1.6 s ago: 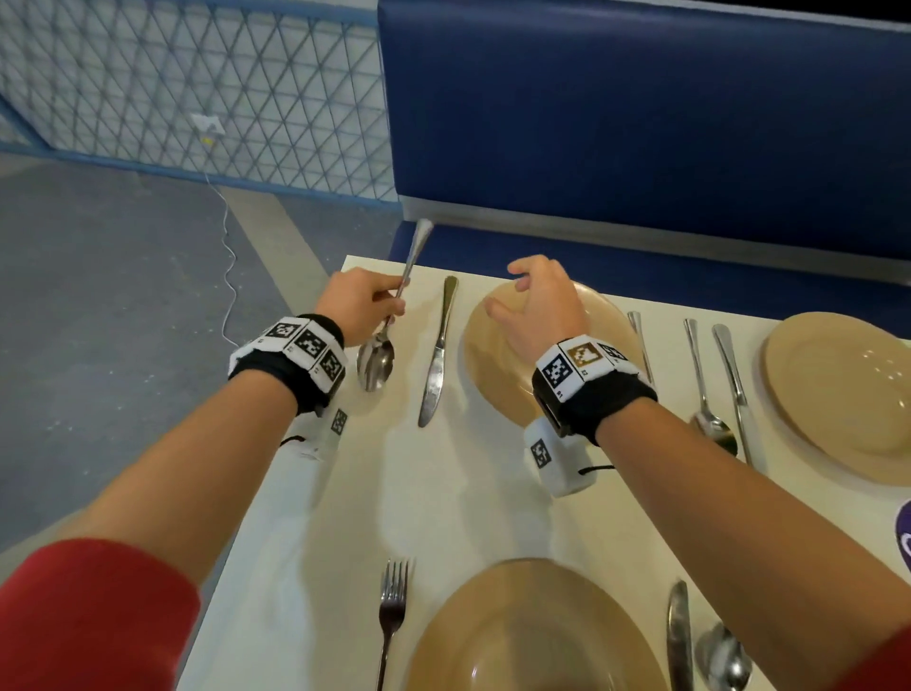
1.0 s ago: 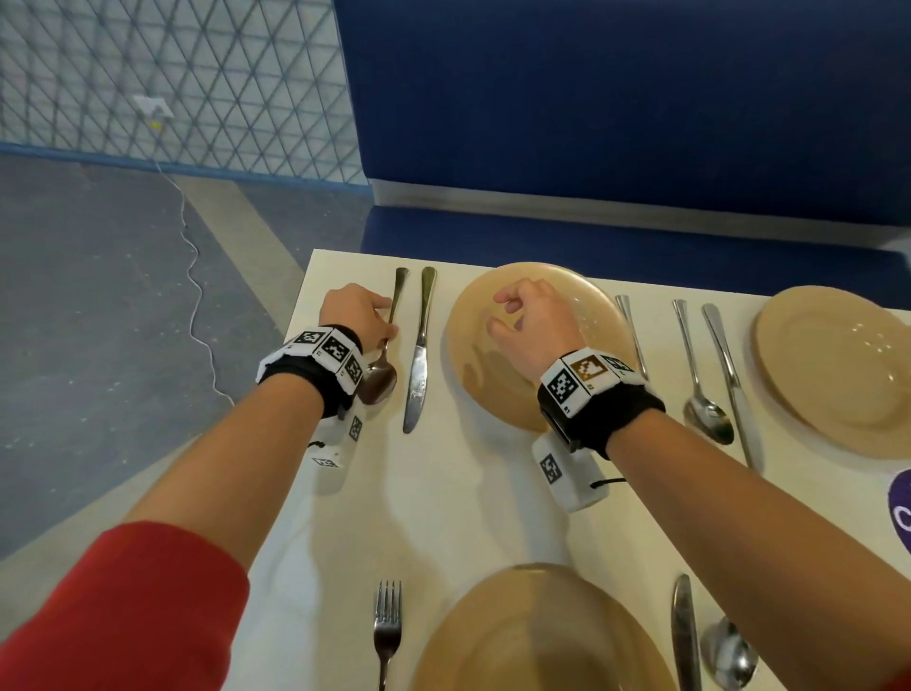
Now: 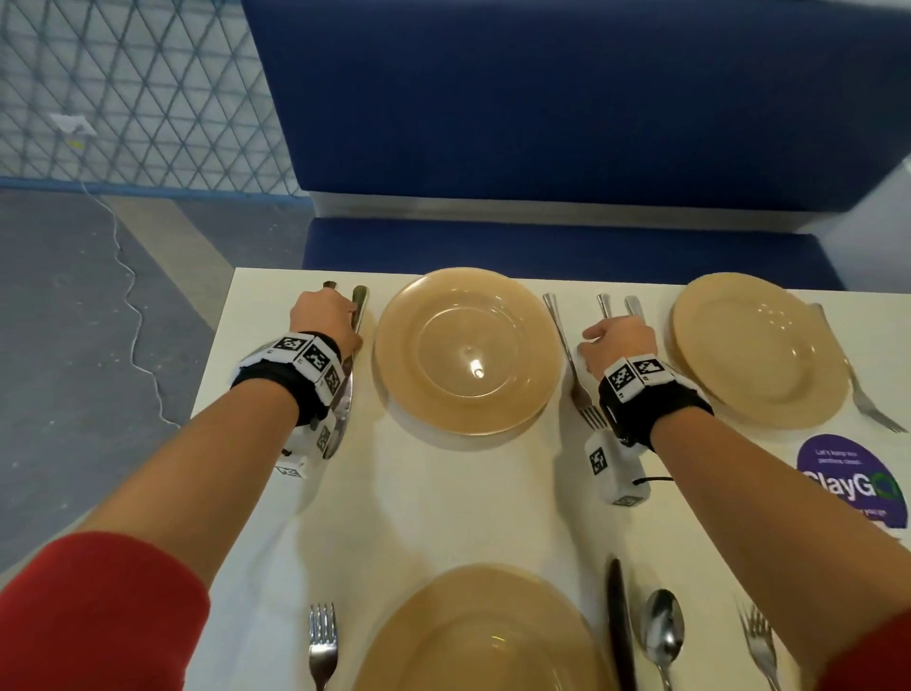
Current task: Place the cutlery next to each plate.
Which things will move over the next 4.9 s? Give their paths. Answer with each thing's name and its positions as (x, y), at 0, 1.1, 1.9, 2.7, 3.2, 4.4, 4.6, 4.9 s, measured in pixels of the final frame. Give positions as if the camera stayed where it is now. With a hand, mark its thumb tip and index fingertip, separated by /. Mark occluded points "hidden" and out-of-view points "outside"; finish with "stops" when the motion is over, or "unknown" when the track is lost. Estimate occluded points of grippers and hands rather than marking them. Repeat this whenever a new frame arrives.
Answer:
right hand: (585, 343)/(585, 335) (574, 357)/(573, 361) stops

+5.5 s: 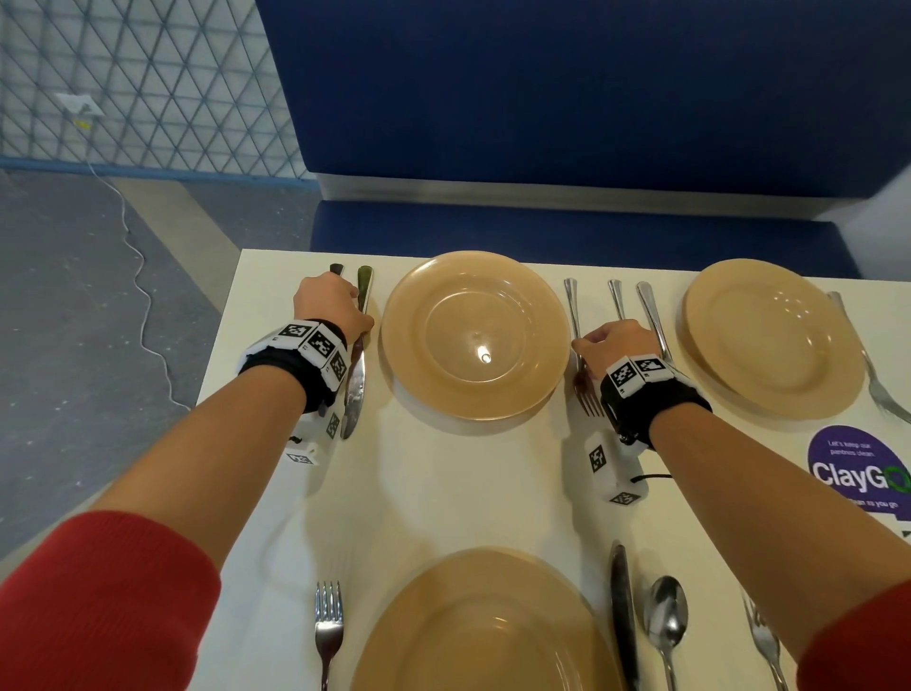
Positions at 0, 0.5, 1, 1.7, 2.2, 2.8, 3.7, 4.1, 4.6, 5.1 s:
left hand: (368, 315)/(350, 290) (369, 311)/(349, 291) (317, 270)/(289, 253) (337, 321)/(324, 301) (350, 295)/(328, 271) (506, 464)/(477, 400) outside/(355, 643) outside/(358, 632) outside/(609, 644) outside/(811, 645)
right hand: (578, 338)/(584, 343) (578, 339)/(585, 346) (580, 335)/(586, 343) (585, 336)/(585, 351) (609, 323)/(615, 316) (673, 478)/(664, 453) (616, 672)/(601, 613) (627, 660)/(623, 607) (804, 647)/(790, 615) outside

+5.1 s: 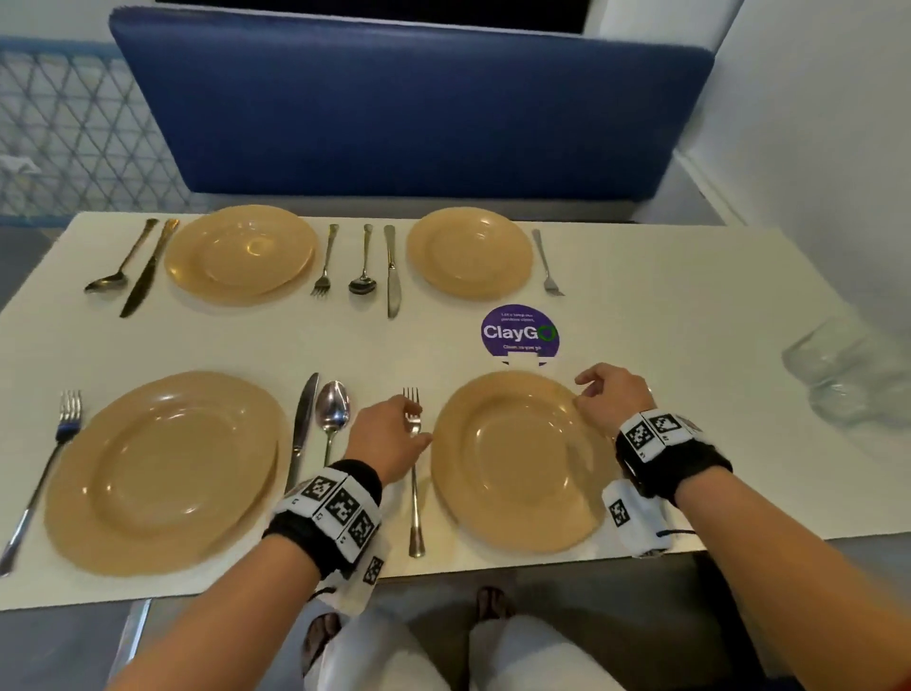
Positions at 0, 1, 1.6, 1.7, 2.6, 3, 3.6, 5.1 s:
left hand: (428, 428)/(417, 405) (423, 467)/(411, 457) (422, 449)/(404, 442) (423, 436)/(410, 427) (493, 427)/(482, 412) (432, 414)/(411, 396) (423, 461)/(405, 449) (565, 363)/(537, 326)
right hand: (578, 399)/(575, 384) (592, 420)/(591, 403) (597, 409)/(599, 398) (614, 394)/(615, 391) (648, 438)/(652, 434) (617, 451)/(623, 448) (609, 454)/(624, 453) (648, 371)/(657, 360)

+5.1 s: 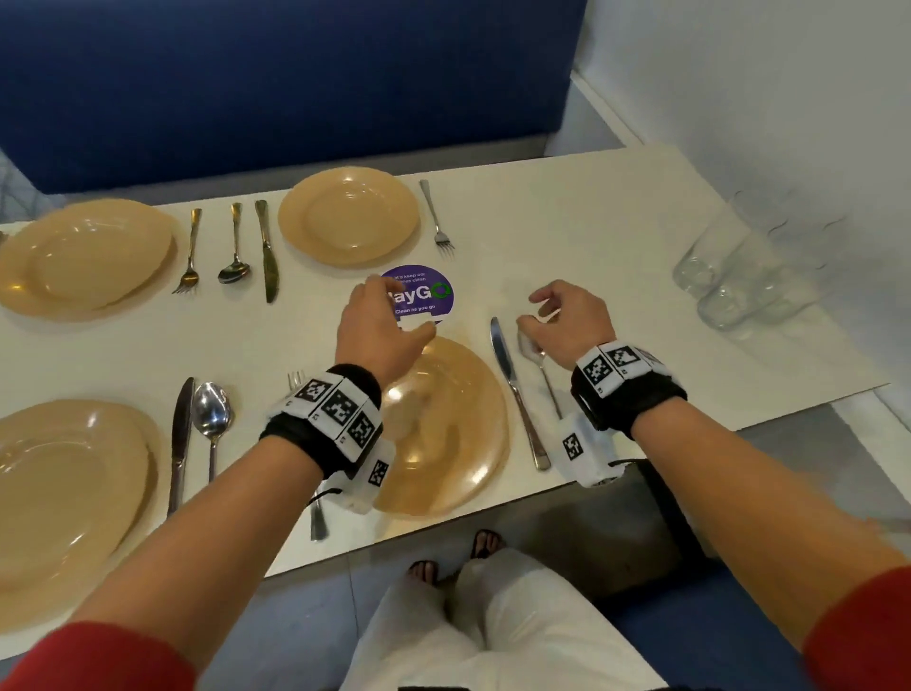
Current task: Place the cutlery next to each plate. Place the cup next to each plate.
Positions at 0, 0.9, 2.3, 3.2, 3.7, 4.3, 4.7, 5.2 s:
clear drinking glass: (744, 288) (770, 272) (298, 249) (288, 248) stops
clear drinking glass: (790, 291) (809, 276) (469, 266) (461, 287) (462, 287) (463, 287) (458, 280) (458, 280)
left hand: (430, 322)/(398, 288) (799, 302)/(734, 260) (335, 246)/(280, 220) (315, 248)/(257, 224) (305, 250)/(244, 224) (313, 251)/(252, 226) (304, 248)/(220, 228) (160, 239)/(117, 235)
right hand: (519, 314)/(530, 301) (788, 301)/(843, 264) (445, 292)/(468, 243) (447, 320)/(455, 262) (446, 320)/(456, 263) (447, 322)/(457, 264) (431, 270)/(463, 193) (304, 290)/(299, 263)

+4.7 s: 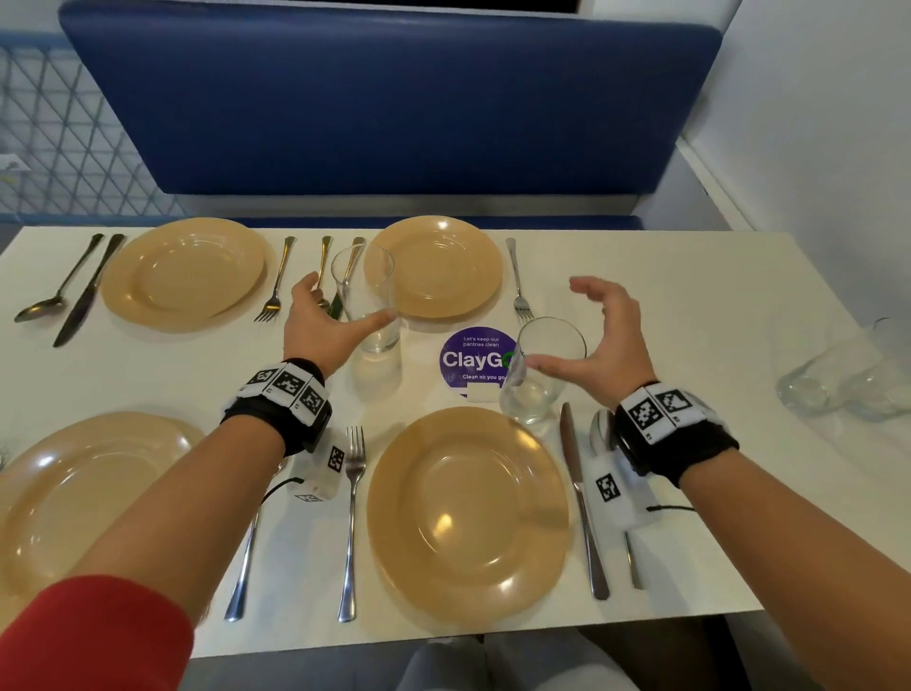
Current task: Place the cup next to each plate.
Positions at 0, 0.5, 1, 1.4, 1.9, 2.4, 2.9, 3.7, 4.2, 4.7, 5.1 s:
metal table knife: (344, 284) (344, 284) (344, 284) (350, 297) (355, 300) (353, 299) (349, 296) stops
left hand: (391, 309)/(315, 274) (260, 283)/(222, 272) (331, 260)/(333, 246) (355, 257)/(356, 252) (352, 269)/(356, 268) (356, 269)/(357, 265) (355, 267)/(356, 263) (355, 266)/(355, 262) (354, 271)/(354, 262) (351, 251)/(347, 246) (324, 295)/(321, 299)
right hand: (521, 367)/(567, 285) (386, 363)/(386, 334) (318, 372)/(318, 355) (331, 377)/(330, 364) (346, 372)/(357, 363) (347, 323)/(393, 280) (353, 323)/(393, 282) (355, 323)/(395, 282) (355, 325)/(396, 284) (354, 328)/(409, 283) (378, 333)/(403, 321)

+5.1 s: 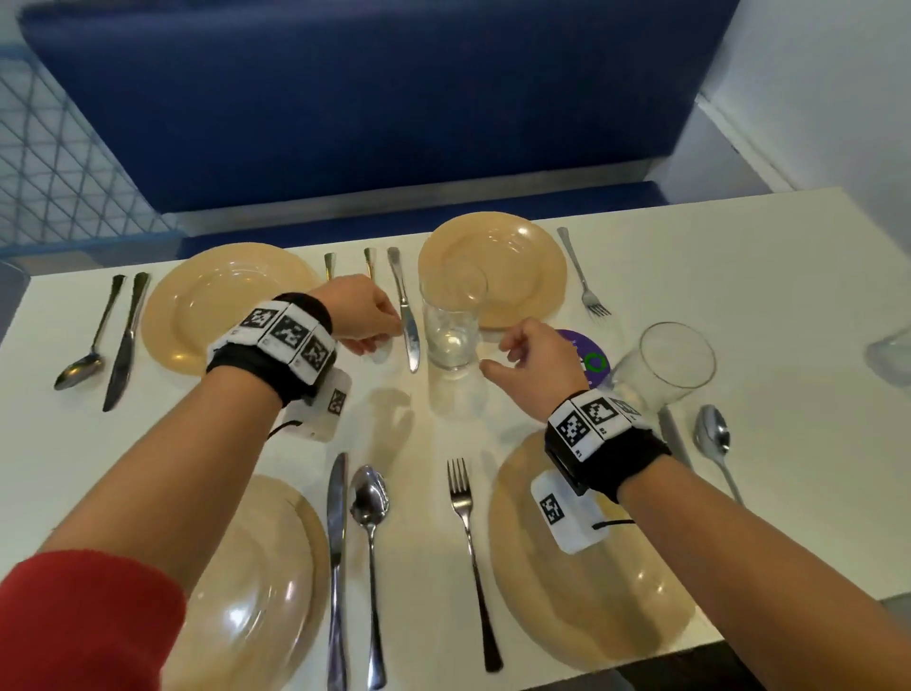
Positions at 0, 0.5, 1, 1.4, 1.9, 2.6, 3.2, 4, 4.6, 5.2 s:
clear drinking glass: (893, 356) (893, 356) (893, 356) (892, 331) (879, 279) (320, 356) (124, 385) (155, 371) (140, 362) (139, 367)
clear drinking glass: hidden outside outside outside outside (516, 276) (286, 387) (306, 416) (308, 418) (316, 418)
left hand: (405, 323)/(397, 327) (836, 337)/(816, 283) outside outside outside (419, 356)/(307, 317) (130, 391)/(61, 363) (139, 399)/(85, 349) (122, 388)/(73, 339) (120, 393)/(71, 344)
right hand: (478, 360)/(501, 344) (846, 309)/(863, 299) outside outside outside (527, 334)/(540, 221) (228, 443)/(253, 355) (236, 471)/(278, 384) (244, 474)/(272, 396) (258, 472)/(277, 397)

